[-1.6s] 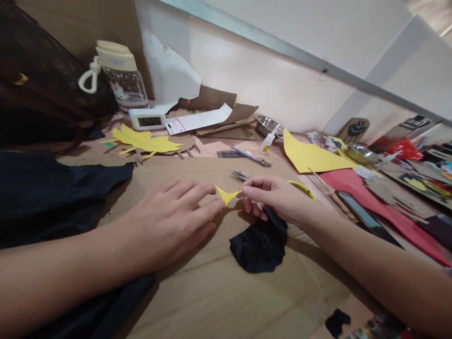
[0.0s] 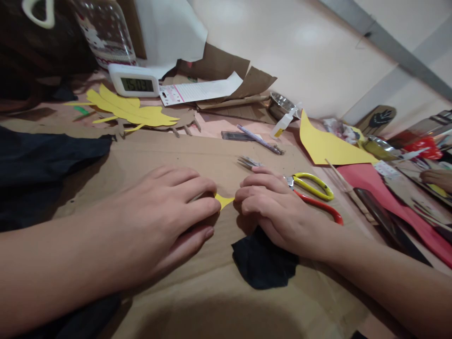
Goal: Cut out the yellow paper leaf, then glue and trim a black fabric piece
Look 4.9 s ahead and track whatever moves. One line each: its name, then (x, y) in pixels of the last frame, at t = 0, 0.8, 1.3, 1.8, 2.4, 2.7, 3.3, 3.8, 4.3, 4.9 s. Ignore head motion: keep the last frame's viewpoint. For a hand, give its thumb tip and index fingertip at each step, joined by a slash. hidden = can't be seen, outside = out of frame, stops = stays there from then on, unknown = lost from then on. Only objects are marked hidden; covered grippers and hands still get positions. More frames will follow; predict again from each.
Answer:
small yellow paper cutout: (224, 202) (235, 196) (241, 197) (234, 209) (220, 207) (217, 206) (218, 208) (219, 208) hidden hidden
small black fabric piece: (263, 262) (263, 262) (263, 262) (263, 262) (263, 262) (281, 252) (270, 243) (268, 214) (242, 215) (232, 209)
left hand: (211, 221)/(216, 220) (215, 216)/(226, 210) (219, 226)/(235, 215) (221, 195)/(218, 195) (211, 197)/(202, 207) (209, 194)/(199, 204) (207, 197)/(197, 204) (204, 194)/(200, 199) (208, 197)/(189, 211) (206, 198)/(187, 208)
right hand: (252, 204)/(245, 225) (251, 190)/(250, 197) (254, 186)/(252, 195) (249, 196)/(250, 206) (272, 163)/(275, 181) (281, 215)/(265, 205) (257, 228)/(258, 230) (255, 186)/(253, 195) (229, 191)/(226, 193) (228, 190)/(225, 187)

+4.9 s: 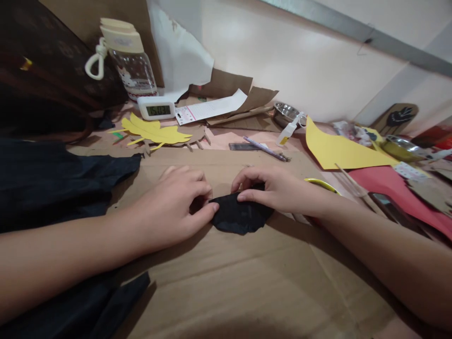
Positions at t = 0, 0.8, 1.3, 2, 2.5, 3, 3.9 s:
small black fabric piece: (241, 214) (243, 199) (244, 199) (242, 203) (243, 197) (243, 199) (246, 202)
left hand: (217, 204)/(201, 212) (214, 204)/(201, 213) (211, 216)/(213, 214) (218, 218)/(215, 212) (218, 218)/(214, 214) (218, 222)/(210, 210) (226, 241)/(228, 213)
right hand: (236, 197)/(233, 194) (242, 252)/(246, 245) (242, 250)/(246, 243) (248, 239)/(251, 226) (245, 268)/(251, 248) (242, 283)/(244, 252) (248, 314)/(255, 271)

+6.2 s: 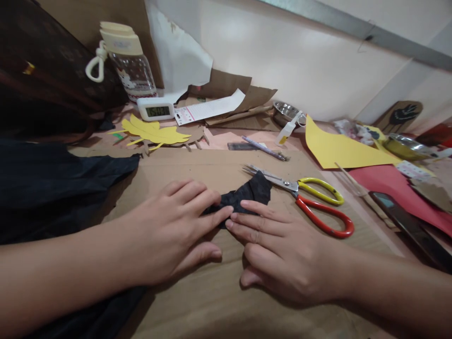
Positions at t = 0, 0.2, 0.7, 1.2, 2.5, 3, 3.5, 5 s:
small black fabric piece: (242, 198) (245, 194) (247, 198) (243, 195) (242, 204) (241, 206) (239, 196) (241, 207)
left hand: (224, 244)/(229, 209) (221, 242)/(229, 210) (222, 239)/(229, 207) (220, 241)/(228, 204) (219, 223)/(217, 199) (218, 223)/(217, 199) stops

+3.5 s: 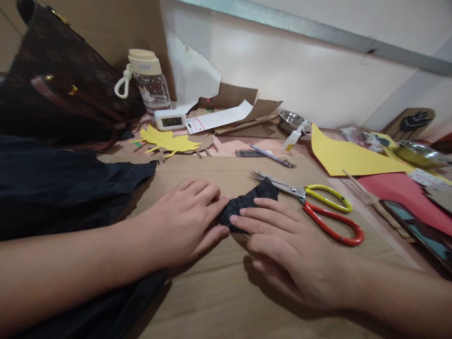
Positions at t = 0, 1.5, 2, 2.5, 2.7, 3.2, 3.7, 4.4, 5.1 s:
small black fabric piece: (247, 202) (249, 212) (251, 211) (245, 213) (244, 201) (245, 204) (248, 205) stops
left hand: (227, 226)/(225, 205) (225, 224)/(226, 203) (225, 224)/(226, 204) (226, 226)/(225, 206) (225, 226)/(226, 207) (226, 225)/(228, 196) (232, 239)/(231, 203) (229, 231)/(229, 201) (228, 238)/(230, 204)

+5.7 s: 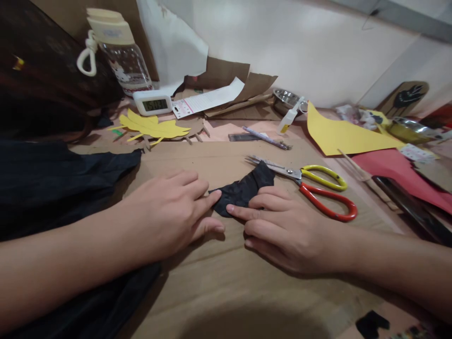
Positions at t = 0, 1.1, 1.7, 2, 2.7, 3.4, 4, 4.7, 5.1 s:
left hand: (226, 226)/(218, 193) (228, 244)/(210, 200) (231, 239)/(222, 199) (232, 250)/(230, 199) (229, 239)/(223, 191) (231, 250)/(229, 199) (231, 245)/(226, 198) (227, 233)/(225, 194) (226, 226)/(228, 190)
right hand: (246, 237)/(247, 239) (246, 236)/(246, 239) (245, 236)/(247, 239) (246, 237)/(243, 237) (249, 239)/(249, 233) (241, 227)/(244, 216) (244, 236)/(250, 229) (244, 231)/(246, 226) (244, 230)/(246, 225)

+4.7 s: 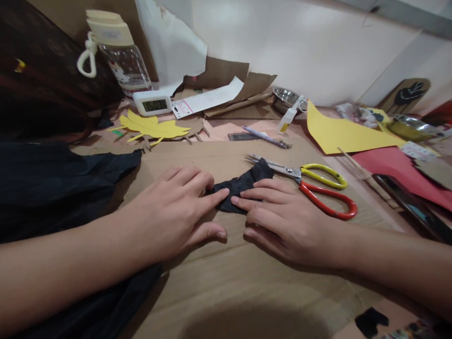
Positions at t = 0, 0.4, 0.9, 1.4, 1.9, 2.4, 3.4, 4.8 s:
small black fabric piece: (242, 186) (242, 185) (241, 187) (242, 186) (242, 184) (243, 183) (242, 185) (246, 175)
left hand: (226, 232)/(225, 193) (226, 225)/(228, 189) (222, 225)/(214, 189) (224, 225)/(224, 194) (223, 227)/(225, 194) (222, 224)/(226, 194) (224, 221)/(224, 189) (223, 195)/(220, 193)
right hand: (243, 229)/(246, 224) (243, 228)/(246, 224) (244, 225)/(246, 224) (245, 226)/(248, 226) (244, 224)/(245, 224) (245, 224)/(246, 224) (246, 224)/(245, 225) (231, 209)/(235, 209)

